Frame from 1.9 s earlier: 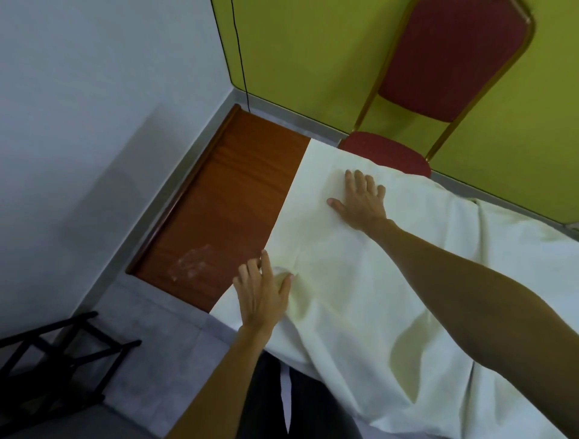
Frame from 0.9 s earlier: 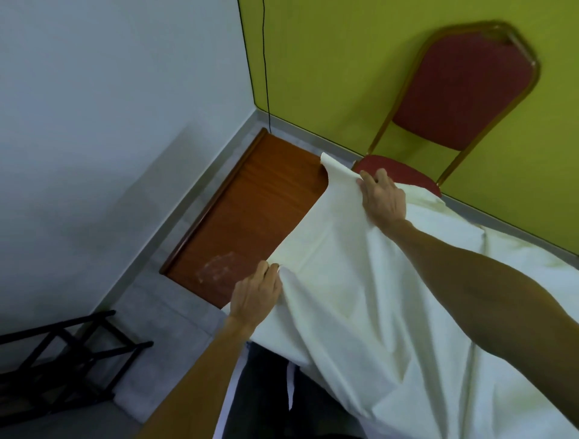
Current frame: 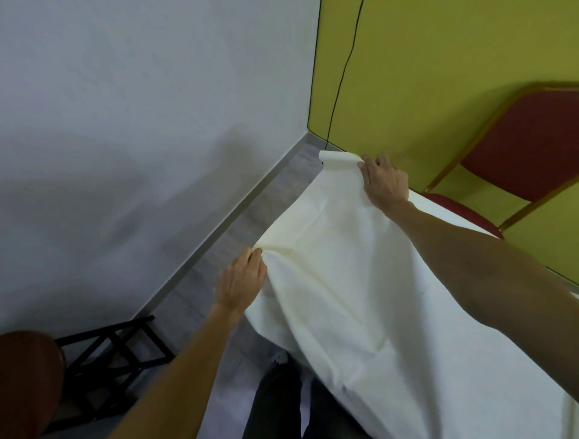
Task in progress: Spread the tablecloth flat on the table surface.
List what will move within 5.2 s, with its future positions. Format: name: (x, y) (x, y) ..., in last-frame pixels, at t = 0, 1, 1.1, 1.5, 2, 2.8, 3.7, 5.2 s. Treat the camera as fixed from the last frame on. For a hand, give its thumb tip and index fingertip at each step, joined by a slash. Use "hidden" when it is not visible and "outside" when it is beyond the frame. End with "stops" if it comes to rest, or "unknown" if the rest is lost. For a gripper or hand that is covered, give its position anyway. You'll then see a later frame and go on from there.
white tablecloth: (412, 321) (453, 359) (453, 359) (453, 359) (446, 355) (431, 343) (415, 327) (440, 330)
left hand: (259, 258)/(255, 256) (341, 277)/(336, 258) (367, 288)/(362, 269) (416, 331)/(406, 294) (400, 313)/(399, 295) (352, 283)/(348, 271) (332, 277)/(318, 248) (339, 298)/(332, 264)
right hand: (364, 164)/(368, 158) (419, 224)/(434, 217) (443, 241)/(459, 234) (468, 275)/(488, 259) (470, 270)/(474, 258) (426, 240)/(429, 233) (380, 218)/(397, 202) (377, 231)/(396, 217)

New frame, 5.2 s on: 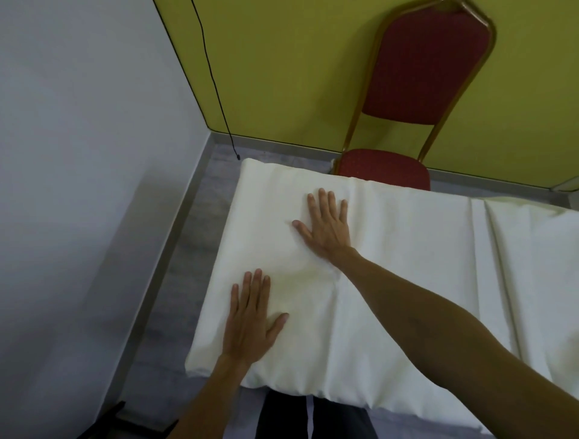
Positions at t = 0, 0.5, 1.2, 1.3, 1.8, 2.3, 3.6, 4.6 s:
white tablecloth: (398, 290) (426, 302) (426, 302) (426, 302) (426, 302) (426, 302) (489, 304) outside
left hand: (285, 314)/(264, 279) (334, 308)/(315, 272) (380, 306)/(360, 271) (384, 306)/(361, 270) (491, 289)/(472, 248) outside outside outside
right hand: (297, 221)/(313, 196) (363, 253)/(383, 227) (438, 276)/(457, 254) (440, 277)/(459, 254) (539, 313)/(563, 295) outside outside outside

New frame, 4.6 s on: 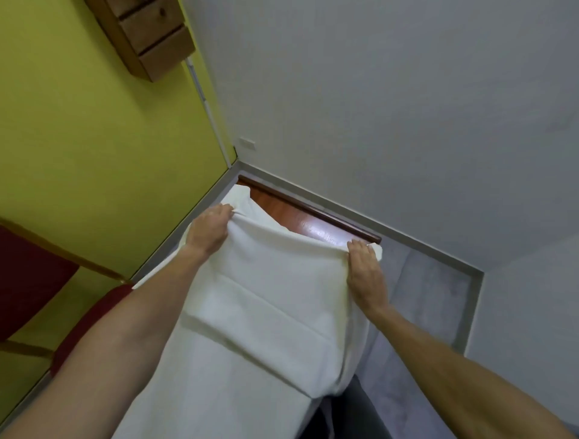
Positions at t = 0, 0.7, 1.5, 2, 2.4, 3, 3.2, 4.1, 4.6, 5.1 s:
white tablecloth: (240, 326) (290, 267) (227, 337) (224, 345) (232, 323) (241, 313) (204, 391) stops
left hand: (222, 216)/(228, 213) (284, 131)/(274, 138) (255, 263)/(243, 242) (246, 257)/(244, 248) (254, 250)/(251, 232) (272, 217)/(258, 198) (269, 213)/(255, 196) (206, 357)/(176, 356) (267, 326)/(241, 322) (282, 348)/(256, 345)
right hand: (356, 260)/(352, 248) (400, 181)/(398, 177) (304, 290)/(310, 261) (311, 281)/(310, 264) (325, 272)/(323, 251) (307, 261)/(307, 237) (306, 254)/(309, 232) (256, 285)/(249, 261) (281, 292)/(272, 269) (296, 324)/(285, 298)

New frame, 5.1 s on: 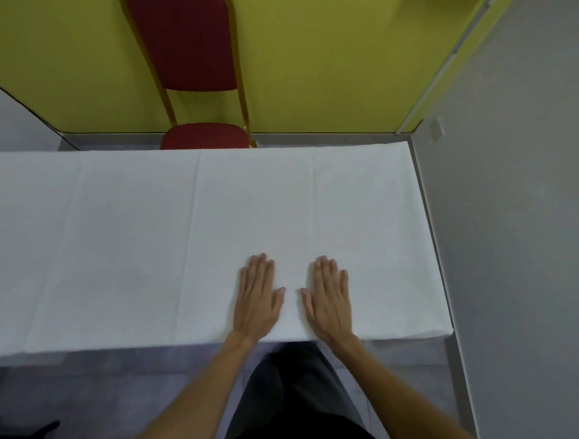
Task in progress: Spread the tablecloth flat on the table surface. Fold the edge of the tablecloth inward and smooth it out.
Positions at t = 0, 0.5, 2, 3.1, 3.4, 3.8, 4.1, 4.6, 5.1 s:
white tablecloth: (208, 244) (208, 244) (208, 244) (208, 244) (208, 244) (208, 244) (208, 244) (208, 244) (242, 265)
left hand: (279, 289)/(267, 264) (199, 324)/(179, 295) (375, 295)/(354, 270) (443, 277)/(397, 260) (447, 282)/(398, 281) (447, 275)/(403, 291) (448, 274)/(406, 284) (447, 238)/(402, 240) (412, 150)/(397, 142)
right hand: (306, 290)/(321, 265) (363, 297)/(387, 273) (411, 284)/(417, 257) (404, 246)/(390, 223) (415, 237)/(397, 211) (412, 213)/(388, 192) (405, 213)/(383, 193) (411, 135)/(401, 128) (406, 156)/(397, 154)

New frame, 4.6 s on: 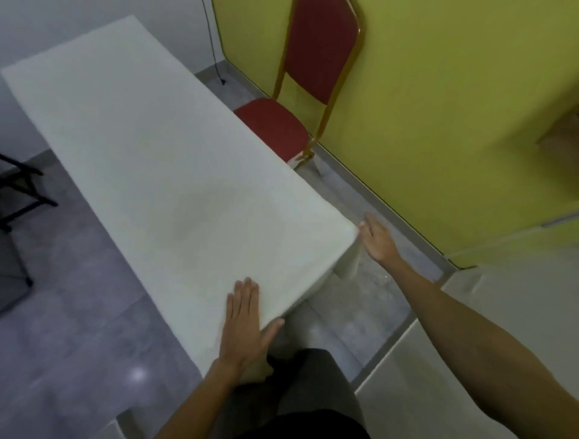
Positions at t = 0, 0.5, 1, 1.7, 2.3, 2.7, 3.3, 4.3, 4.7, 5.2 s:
white tablecloth: (181, 177) (201, 208) (210, 213) (219, 208) (224, 210) (229, 210) (213, 212) (212, 211) (206, 214) (213, 215)
left hand: (280, 318)/(254, 284) (361, 244)/(359, 228) (362, 240)/(357, 239) (365, 239)/(358, 237) (357, 243)/(354, 239) (372, 254)/(350, 245) (353, 243)/(352, 223) (354, 238)/(348, 216) (354, 239)/(334, 213) (356, 240)/(333, 212)
right hand: (360, 226)/(367, 217) (356, 246)/(352, 238) (361, 248)/(363, 255) (361, 273)/(364, 263) (351, 273)/(349, 268) (351, 309)/(351, 307) (307, 297)/(309, 296) (334, 224)/(331, 229) (330, 221)/(328, 232) (329, 217)/(326, 230)

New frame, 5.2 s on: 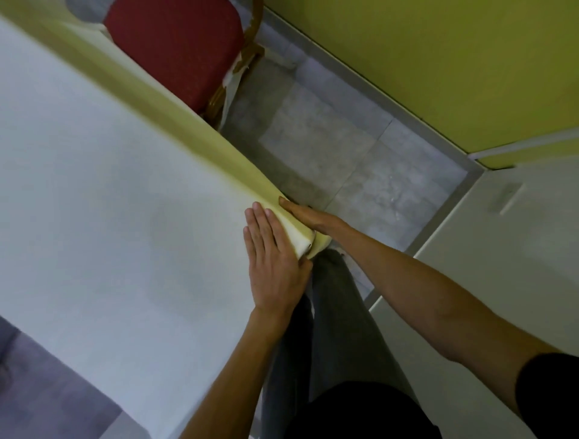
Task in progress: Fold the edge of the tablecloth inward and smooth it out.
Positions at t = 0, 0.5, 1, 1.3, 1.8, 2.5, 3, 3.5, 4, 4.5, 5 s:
white tablecloth: (122, 226) (125, 226) (117, 222) (102, 218) (74, 228) (74, 228) (74, 228) (80, 216) (78, 243) stops
left hand: (310, 247)/(267, 213) (315, 246)/(267, 212) (313, 249)/(266, 212) (318, 248)/(266, 214) (220, 299)/(184, 282) (168, 368)/(134, 357) (156, 423)/(112, 420) (183, 414)/(166, 403) (189, 423)/(184, 414) (203, 424)/(183, 414) (196, 424)/(180, 415)
right hand: (275, 199)/(282, 207) (273, 198)/(265, 204) (278, 199)/(272, 205) (282, 195)/(278, 197) (224, 263)/(218, 221) (169, 337)/(157, 295) (167, 339)/(156, 295) (185, 427)/(144, 424) (181, 417)/(150, 425) stops

